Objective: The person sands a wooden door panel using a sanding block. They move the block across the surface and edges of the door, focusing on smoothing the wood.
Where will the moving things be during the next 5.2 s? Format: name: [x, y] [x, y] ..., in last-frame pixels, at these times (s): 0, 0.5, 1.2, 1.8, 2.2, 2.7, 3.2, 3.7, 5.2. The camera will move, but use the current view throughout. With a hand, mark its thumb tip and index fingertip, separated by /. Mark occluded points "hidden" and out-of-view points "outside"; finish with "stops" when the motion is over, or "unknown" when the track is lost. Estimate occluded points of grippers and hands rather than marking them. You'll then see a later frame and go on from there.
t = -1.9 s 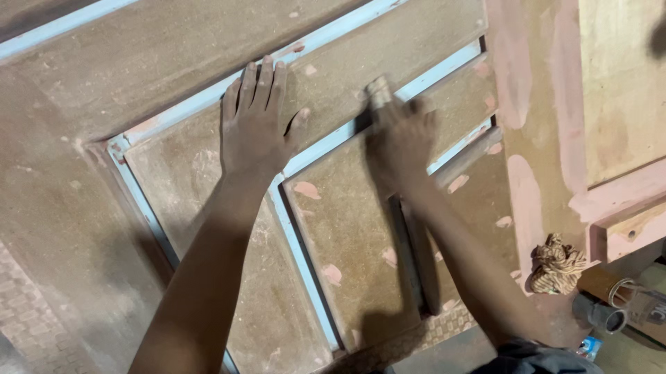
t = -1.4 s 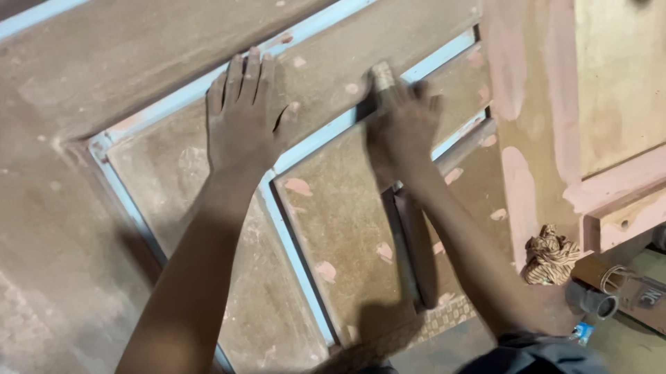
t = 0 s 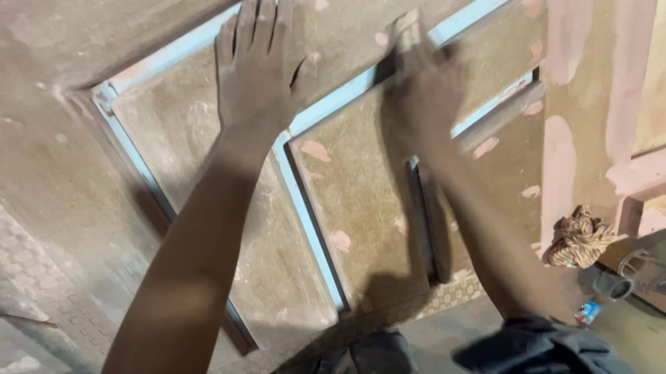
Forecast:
small gray sanding block: [406, 31] [435, 16] [368, 56] [401, 22] [359, 56] [339, 6] outside [339, 1] outside
left hand: [313, 60]/[282, 4] [310, 59]/outside [311, 50]/outside [311, 56]/outside [308, 50]/outside [292, 52]/[275, 2] [285, 57]/[271, 1] [284, 50]/outside [437, 2]/outside
right hand: [396, 68]/[402, 34] [425, 54]/[427, 17] [378, 98]/[367, 65] [403, 63]/[394, 20] [353, 95]/[350, 49] [339, 41]/[334, 24] [367, 38]/[366, 27] [341, 26]/[334, 2] outside

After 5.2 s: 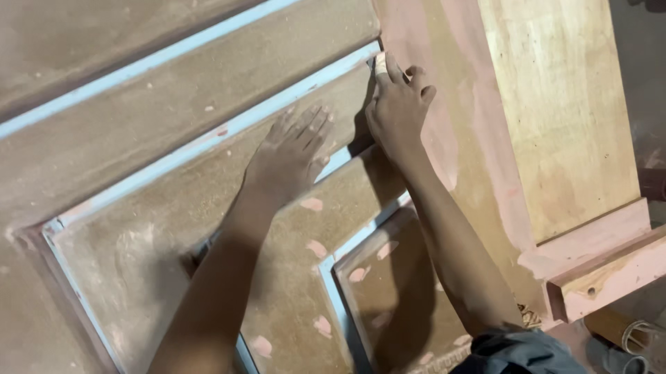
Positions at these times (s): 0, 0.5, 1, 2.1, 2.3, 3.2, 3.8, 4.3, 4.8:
small gray sanding block: [377, 69] [388, 92] [385, 41] [445, 351] [465, 334] [488, 344] outside outside outside
left hand: [327, 162]/[330, 120] [334, 147]/[336, 102] [331, 148]/[335, 105] outside outside outside outside outside outside
right hand: [382, 106]/[384, 77] [389, 119]/[391, 88] [389, 72]/[387, 55] [466, 367]/[468, 371] [483, 371]/[483, 365] outside outside outside outside

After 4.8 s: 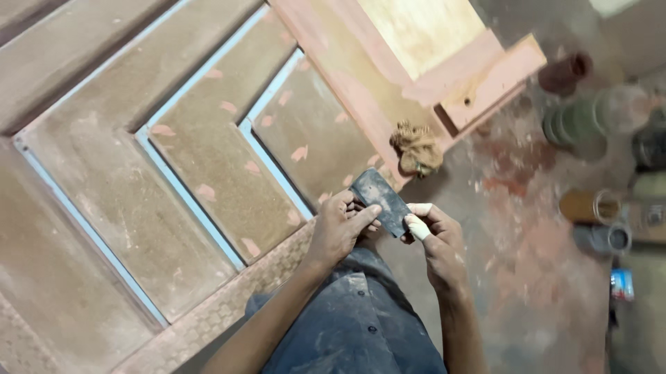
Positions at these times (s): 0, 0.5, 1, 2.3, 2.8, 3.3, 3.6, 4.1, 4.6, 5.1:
small gray sanding block: [381, 202] [405, 181] [265, 124] hidden [270, 54] [316, 91] [342, 113] hidden hidden hidden
left hand: [380, 206]/[379, 203] [403, 200]/[405, 172] [308, 139]/[277, 123] [319, 102]/[288, 84] [311, 63]/[281, 46] [319, 67]/[292, 53] [359, 131]/[341, 101] [341, 106]/[333, 80] [336, 94]/[324, 73] [334, 67]/[314, 50]
right hand: [410, 219]/[402, 211] [421, 158]/[411, 148] [366, 101]/[365, 93] [354, 67]/[358, 49] [352, 73]/[356, 54] [355, 75]/[357, 55] [351, 69]/[356, 49] stops

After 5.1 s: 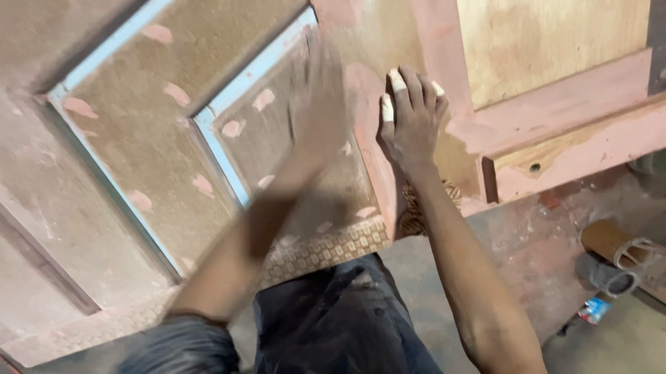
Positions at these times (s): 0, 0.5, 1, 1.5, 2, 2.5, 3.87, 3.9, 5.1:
small gray sanding block: hidden hidden hidden [381, 214] [372, 208] [365, 183] hidden hidden [317, 46]
left hand: [357, 91]/[335, 54] [364, 126]/[343, 89] [377, 184]/[374, 160] [387, 241]/[391, 208] [386, 239]/[383, 208] [374, 221]/[367, 196] [290, 178]/[246, 155] [293, 193]/[251, 171] [366, 99]/[337, 60]
right hand: [386, 100]/[396, 73] [388, 96]/[397, 70] [394, 86]/[413, 57] [398, 86]/[415, 61] [398, 103]/[412, 75] [391, 103]/[399, 82] [385, 100]/[413, 70] [386, 100]/[414, 70] [380, 120]/[379, 91]

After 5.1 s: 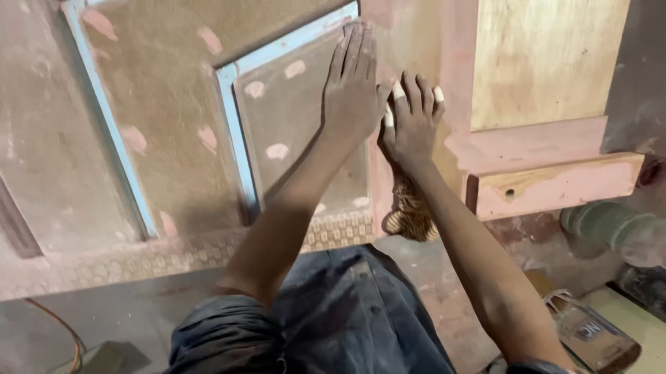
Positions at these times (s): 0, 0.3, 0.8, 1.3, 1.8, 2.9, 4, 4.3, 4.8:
small gray sanding block: [355, 33] [313, 203] [298, 196] [382, 131] [386, 158] [379, 110] [375, 149] [374, 140] [372, 120]
left hand: [385, 92]/[368, 51] [337, 235]/[331, 196] [279, 194]/[291, 181] [337, 167]/[325, 148] [340, 108]/[309, 74] [339, 103]/[310, 68] [334, 102]/[309, 67] [331, 96]/[306, 62] [331, 104]/[306, 70]
right hand: [390, 117]/[396, 90] [388, 108]/[395, 82] [375, 155]/[362, 137] [388, 151]/[385, 124] [354, 166]/[367, 132] [353, 146]/[364, 107] [348, 163]/[360, 129] [347, 158]/[360, 122] [349, 149]/[362, 115]

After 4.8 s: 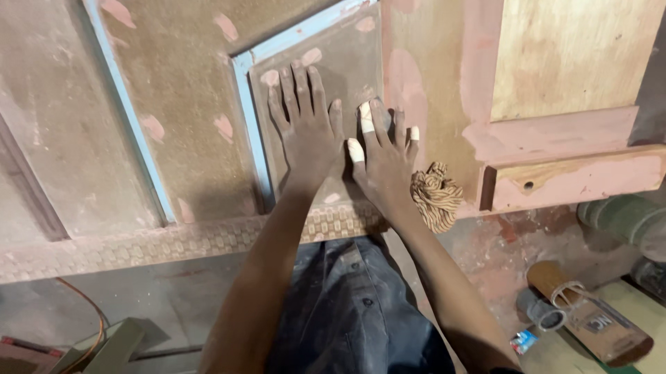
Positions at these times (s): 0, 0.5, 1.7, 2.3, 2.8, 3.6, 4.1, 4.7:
small gray sanding block: [379, 122] [379, 142] [380, 147] [378, 118] [384, 126] [384, 113] [386, 116] [383, 149]
right hand: [354, 151]/[368, 115] [355, 158]/[366, 124] [362, 170]/[368, 135] [362, 157]/[370, 126] [365, 157]/[374, 122] [368, 148]/[377, 122] [367, 150]/[380, 121] [364, 173]/[376, 142]

